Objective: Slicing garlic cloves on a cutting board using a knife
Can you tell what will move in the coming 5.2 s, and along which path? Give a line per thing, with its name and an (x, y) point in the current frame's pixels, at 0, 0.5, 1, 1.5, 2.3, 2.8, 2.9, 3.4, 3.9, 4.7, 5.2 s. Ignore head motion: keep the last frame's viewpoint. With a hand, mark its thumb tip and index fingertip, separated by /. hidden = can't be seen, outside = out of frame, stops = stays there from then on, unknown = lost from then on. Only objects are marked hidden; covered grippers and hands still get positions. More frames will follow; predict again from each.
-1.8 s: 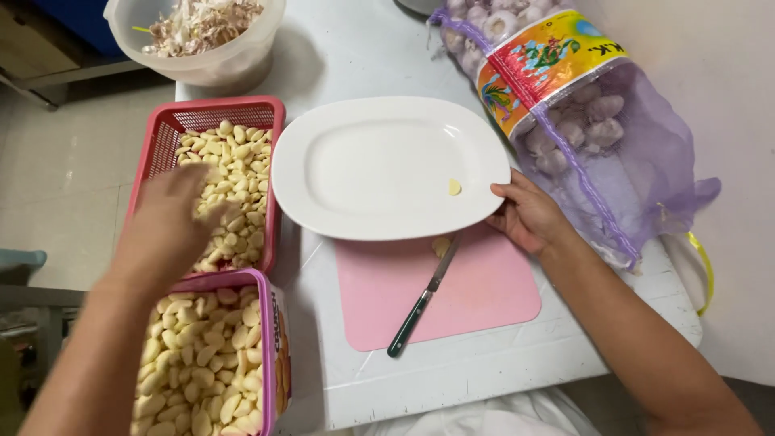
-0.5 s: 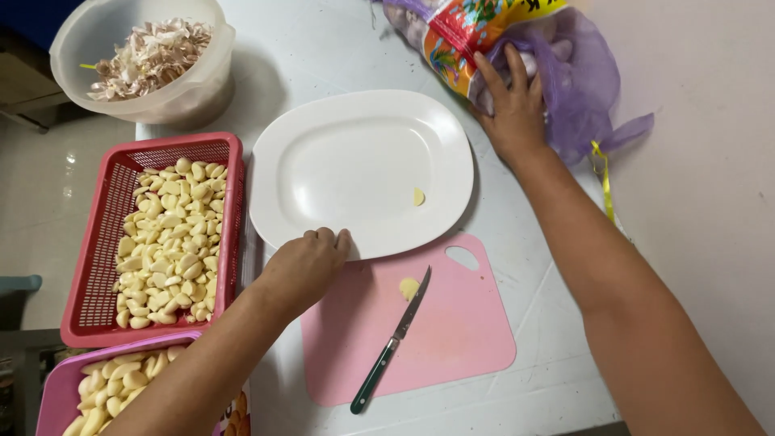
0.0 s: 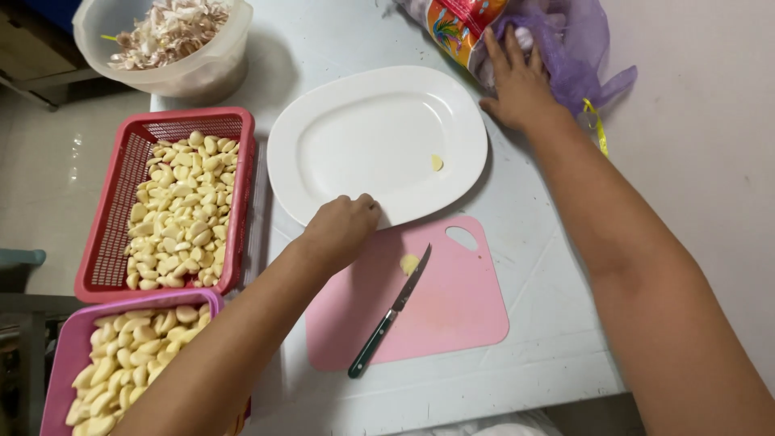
white oval plate: (377, 147) (416, 150) (418, 161) stops
purple mesh bag of garlic: (521, 36) (539, 162) stops
knife with dark green handle: (392, 312) (392, 312) (404, 307) (381, 316) (413, 348) (385, 335) (382, 336) (372, 333) (341, 335) (319, 326) (314, 328)
cut garlic piece: (408, 263) (408, 263) (408, 263) (408, 263) (408, 263) (393, 290) stops
left hand: (345, 228)/(361, 226) (395, 234)/(405, 223) (385, 339)/(391, 318) (362, 352)/(369, 327) (391, 386)/(400, 357) (360, 383)/(375, 348) (360, 379)/(376, 349) (353, 370)/(368, 348) (325, 384)/(336, 355) (315, 363)/(314, 339) (314, 363)/(308, 338)
right hand: (482, 103)/(491, 30) (522, 188)/(517, 157) (479, 260)/(475, 228) (433, 272)/(418, 254) (455, 286)/(458, 256) (451, 280)/(451, 261) (435, 290)/(431, 273) (400, 314)/(380, 299) (399, 289)/(376, 275) (402, 288)/(379, 273) (374, 265)/(380, 269)

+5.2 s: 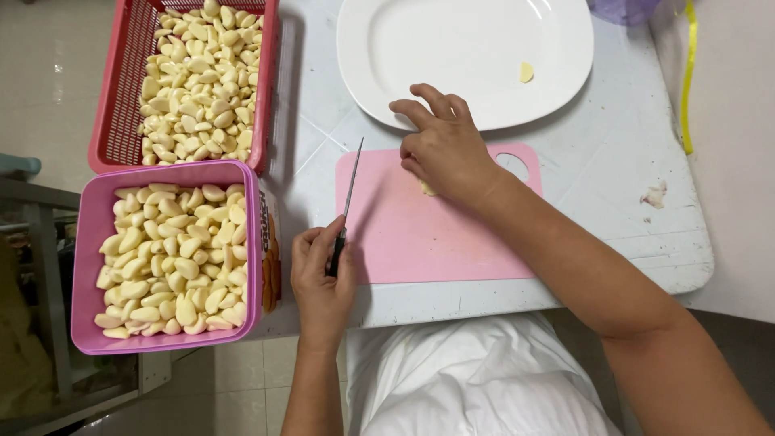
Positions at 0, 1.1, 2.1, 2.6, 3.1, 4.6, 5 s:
scrap of garlic skin: (654, 195) hidden outside hidden hidden hidden hidden
right hand: (407, 158)/(414, 162) (659, 219)/(637, 202) outside unknown

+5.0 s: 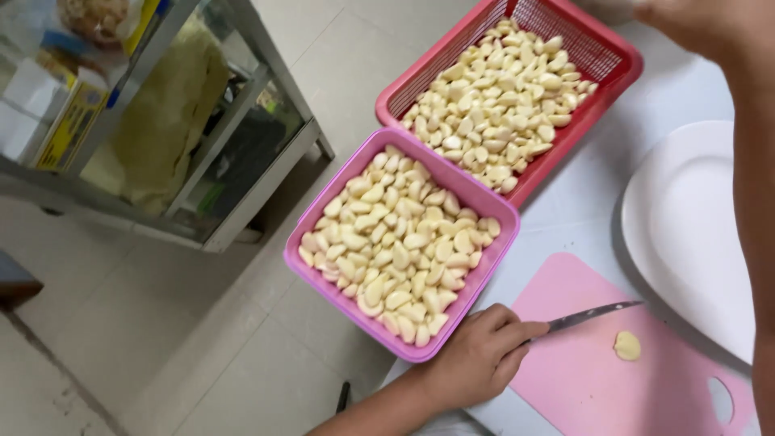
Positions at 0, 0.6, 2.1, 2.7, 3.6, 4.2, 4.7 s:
knife with dark green handle: (557, 325) (545, 332) (545, 331) (549, 330) (551, 330) (529, 360) (521, 367)
peeled garlic clove: hidden hidden hidden hidden (593, 379) (566, 347) (560, 341)
left hand: (529, 344)/(546, 327) (524, 351)/(542, 332) (520, 351)/(541, 330) (524, 350)/(542, 332) (521, 351)/(540, 331) (492, 396)/(516, 363) (485, 404)/(507, 372)
right hand: (626, 5)/outside (398, 251)/(390, 230) (447, 219)/(392, 208) (461, 252)/(408, 245) (568, 383)/(573, 368) (557, 353)/(563, 338) (555, 345)/(560, 336)

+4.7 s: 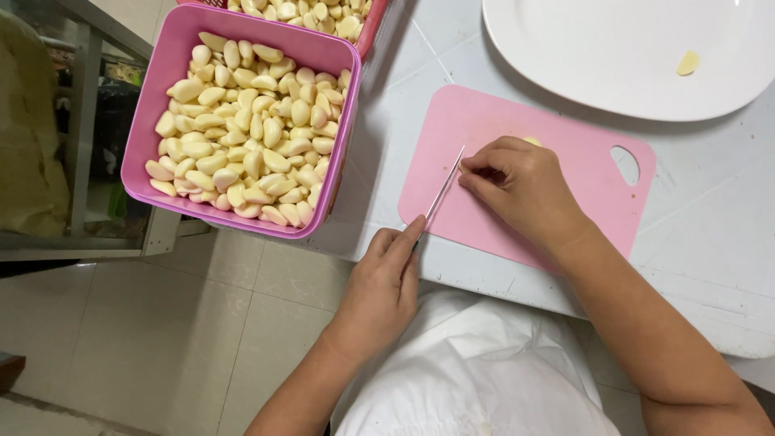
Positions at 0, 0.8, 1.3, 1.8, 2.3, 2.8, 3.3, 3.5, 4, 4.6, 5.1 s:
knife with dark green handle: (432, 208) (437, 199) (403, 181) (388, 189) (390, 186) (389, 183) (463, 165) (460, 169) (464, 170) (464, 163) (457, 151)
peeled garlic clove: (466, 171) (468, 168) (489, 156) (454, 106) (411, 42) outside hidden hidden hidden hidden hidden
peeled garlic clove: hidden hidden hidden hidden hidden hidden hidden hidden hidden (441, 54) (528, 179)
left hand: (410, 256)/(423, 219) (411, 249)/(428, 211) (384, 241)/(394, 195) (374, 251)/(388, 201) (375, 255)/(384, 202) (375, 250)/(382, 198) (451, 195)/(462, 171) (451, 196)/(461, 182) (454, 195)/(457, 184) (448, 199)/(457, 161) (448, 209)/(460, 167)
right hand: (464, 177)/(465, 165) (466, 176)/(466, 160) (486, 165)/(491, 137) (436, 139)/(413, 129) (433, 142)/(415, 126) outside (325, 99)/(276, 81) (320, 118)/(322, 117) (297, 119)/(290, 123) (448, 42)/(433, 17) (514, 201)/(532, 166)

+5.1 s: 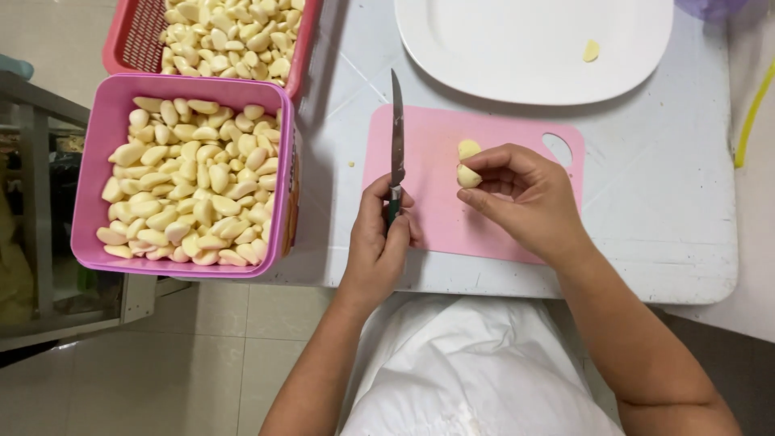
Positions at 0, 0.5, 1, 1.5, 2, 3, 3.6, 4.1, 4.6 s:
knife with dark green handle: (397, 163) (448, 176) (447, 176) (467, 182) (472, 161) (491, 210) (510, 188) (465, 197) (517, 247)
peeled garlic clove: (467, 177) (479, 192) (476, 209) (492, 207) (507, 213) (517, 188) stops
left hand: (400, 218)/(403, 177) (438, 219)/(445, 194) (464, 218)/(465, 195) (474, 216)/(478, 208) (488, 202)/(495, 196) (463, 262)/(479, 222) (472, 205)/(484, 192) (434, 232)/(448, 220) (477, 275)/(506, 250)
right hand: (459, 199)/(468, 165) (470, 211)/(479, 173) (463, 233)/(477, 192) (490, 229)/(499, 188) (507, 224)/(506, 206) (518, 192)/(526, 176) stops

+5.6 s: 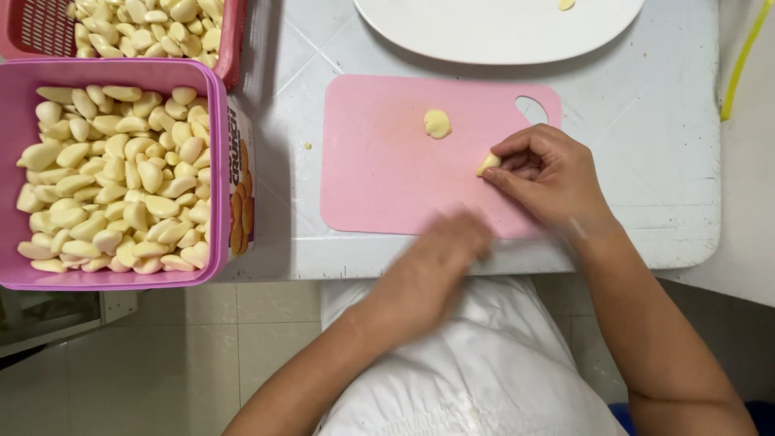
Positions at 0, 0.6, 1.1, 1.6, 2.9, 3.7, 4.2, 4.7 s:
knife with dark green handle: (515, 236) (572, 337) (532, 246) (458, 177) (465, 167) (469, 166) (471, 164) (465, 171)
left hand: (453, 272)/(491, 249) (509, 335)/(546, 320) (496, 266)/(507, 251) (438, 216)/(445, 171) (429, 226)/(453, 179) (435, 224)/(458, 175) (437, 221)/(460, 170) (431, 230)/(453, 180)
right hand: (486, 172)/(495, 157) (488, 174)/(496, 151) (485, 172)/(494, 147) (481, 167)/(491, 143) (477, 158)/(490, 141) stops

